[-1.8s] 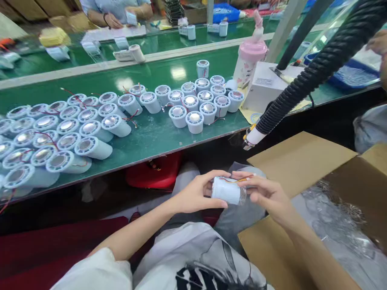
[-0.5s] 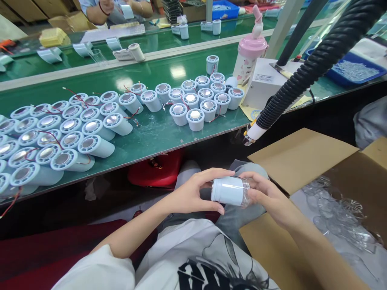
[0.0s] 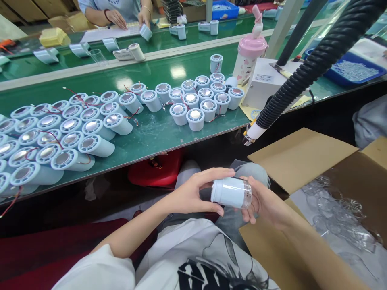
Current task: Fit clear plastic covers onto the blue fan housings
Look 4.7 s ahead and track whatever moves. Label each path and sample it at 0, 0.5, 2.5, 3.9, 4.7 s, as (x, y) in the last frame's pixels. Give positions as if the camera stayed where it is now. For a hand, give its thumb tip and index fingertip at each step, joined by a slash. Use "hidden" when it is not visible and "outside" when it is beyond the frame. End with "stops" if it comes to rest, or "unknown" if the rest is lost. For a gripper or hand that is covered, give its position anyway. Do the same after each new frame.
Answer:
light blue fan housing: (229, 193) (233, 168) (9, 138) stops
clear plastic cover: (244, 194) (244, 176) (227, 189) (243, 188) (242, 191)
light blue fan housing: hidden hidden (153, 163) (231, 187) (231, 189)
left hand: (223, 221)/(236, 174) (231, 184)/(237, 148) (155, 150)/(158, 153) (230, 210)/(235, 167) (230, 215)/(239, 173)
right hand: (246, 175)/(236, 193) (244, 164)/(230, 174) (227, 201)/(215, 184) (242, 200)/(238, 180) (246, 183)/(239, 180)

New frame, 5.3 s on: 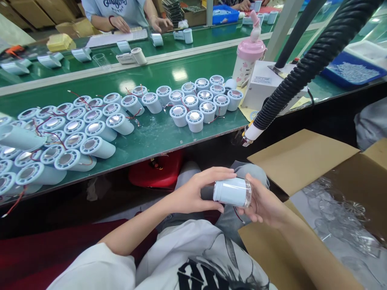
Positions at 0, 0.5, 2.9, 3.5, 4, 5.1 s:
clear plastic cover: (242, 193) (235, 191) (196, 83) stops
light blue fan housing: (230, 192) (229, 190) (195, 82) stops
light blue fan housing: hidden hidden (182, 163) (213, 189) (221, 184) (229, 189)
clear plastic cover: hidden hidden hidden (234, 189) (240, 186) (243, 190)
left hand: (227, 216)/(238, 178) (229, 206)/(232, 172) (175, 145)/(186, 158) (222, 189)/(224, 185) (229, 206)/(231, 175) (228, 217)/(239, 174)
right hand: (242, 172)/(235, 200) (239, 206)/(234, 189) unknown

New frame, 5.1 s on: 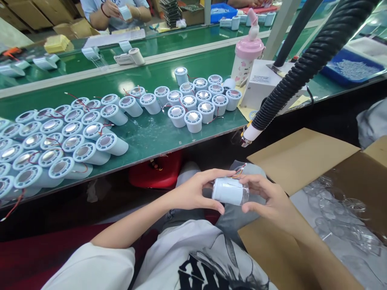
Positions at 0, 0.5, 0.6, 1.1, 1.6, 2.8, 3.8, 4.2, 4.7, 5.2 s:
light blue fan housing: (228, 191) (228, 190) (229, 190) (220, 185) (220, 190) outside outside outside (175, 271) (193, 265)
clear plastic cover: (242, 191) (243, 192) (243, 191) (251, 182) (256, 187) (233, 196) (232, 195) (230, 199) (218, 245) (212, 229)
left hand: (227, 218)/(238, 175) (226, 218)/(237, 174) (227, 216)/(237, 173) (222, 205)/(225, 174) (221, 209)/(227, 204) outside outside outside/(138, 250) (171, 278)/(180, 244) (202, 253)/(201, 253)
right hand: (239, 206)/(239, 184) (242, 195)/(239, 182) (243, 192)/(239, 182) (260, 175)/(254, 172) (266, 173)/(248, 177) (237, 189)/(228, 191) (239, 188)/(228, 191) (236, 193)/(228, 195) (217, 255)/(205, 239) (220, 236)/(202, 224)

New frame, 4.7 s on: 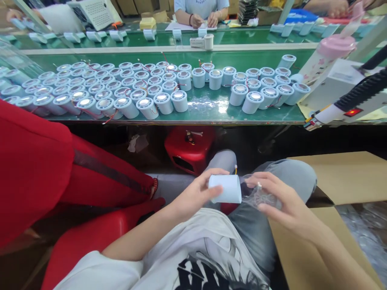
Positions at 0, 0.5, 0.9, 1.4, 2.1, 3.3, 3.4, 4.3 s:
light blue fan housing: (225, 189) (234, 197) (237, 189) (245, 190) (246, 187) (248, 194) (248, 195) (248, 201)
clear plastic cover: (259, 193) (243, 187) (246, 189) (250, 197) (251, 195) (251, 202) (252, 203) (252, 210)
left hand: (226, 187)/(228, 176) (247, 189)/(240, 193) (247, 209)/(243, 179) (247, 211)/(253, 178) (249, 205)/(250, 169) (238, 218)/(258, 177) (237, 218)/(258, 178) (239, 228)/(259, 180)
right hand: (257, 200)/(246, 186) (254, 194)/(241, 178) (252, 197)/(253, 201) (260, 184)/(265, 198) (256, 205)/(254, 182) (266, 181)/(254, 189) (265, 179)/(254, 190) (268, 185)/(258, 199)

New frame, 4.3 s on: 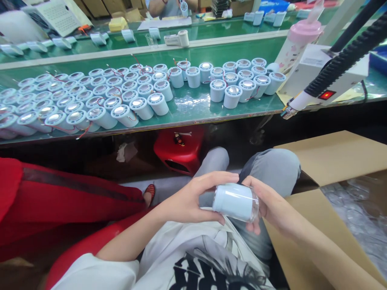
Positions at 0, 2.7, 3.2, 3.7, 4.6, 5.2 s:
light blue fan housing: (233, 201) (176, 39) (221, 28) stops
clear plastic cover: (245, 205) hidden (221, 31) stops
light blue fan housing: hidden hidden hidden (191, 112) (248, 139) (250, 137)
clear plastic cover: hidden hidden hidden (256, 147) (261, 139) (263, 141)
left hand: (226, 230)/(240, 180) (185, 49)/(180, 47) unknown

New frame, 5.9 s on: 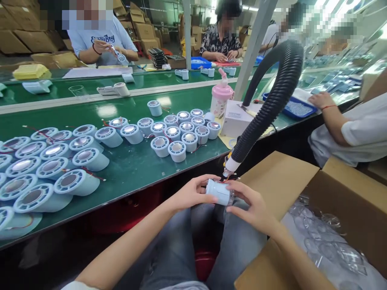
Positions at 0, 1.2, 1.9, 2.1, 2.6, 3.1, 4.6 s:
light blue fan housing: (218, 193) (217, 218) (219, 222) (219, 221) (219, 217) (216, 214) (153, 111)
clear plastic cover: (229, 197) (231, 220) (234, 224) (234, 224) (234, 220) (225, 216) (153, 113)
left hand: (219, 203)/(221, 180) (214, 250)/(223, 198) (212, 258)/(225, 202) (211, 258)/(225, 202) (216, 245)/(225, 201) (216, 237)/(218, 195) (151, 109)/(145, 104)
right hand: (228, 209)/(226, 189) (232, 220)/(226, 206) (233, 201)/(225, 226) (230, 199)/(225, 237) (229, 200)/(222, 233) (226, 234)/(220, 211) unknown

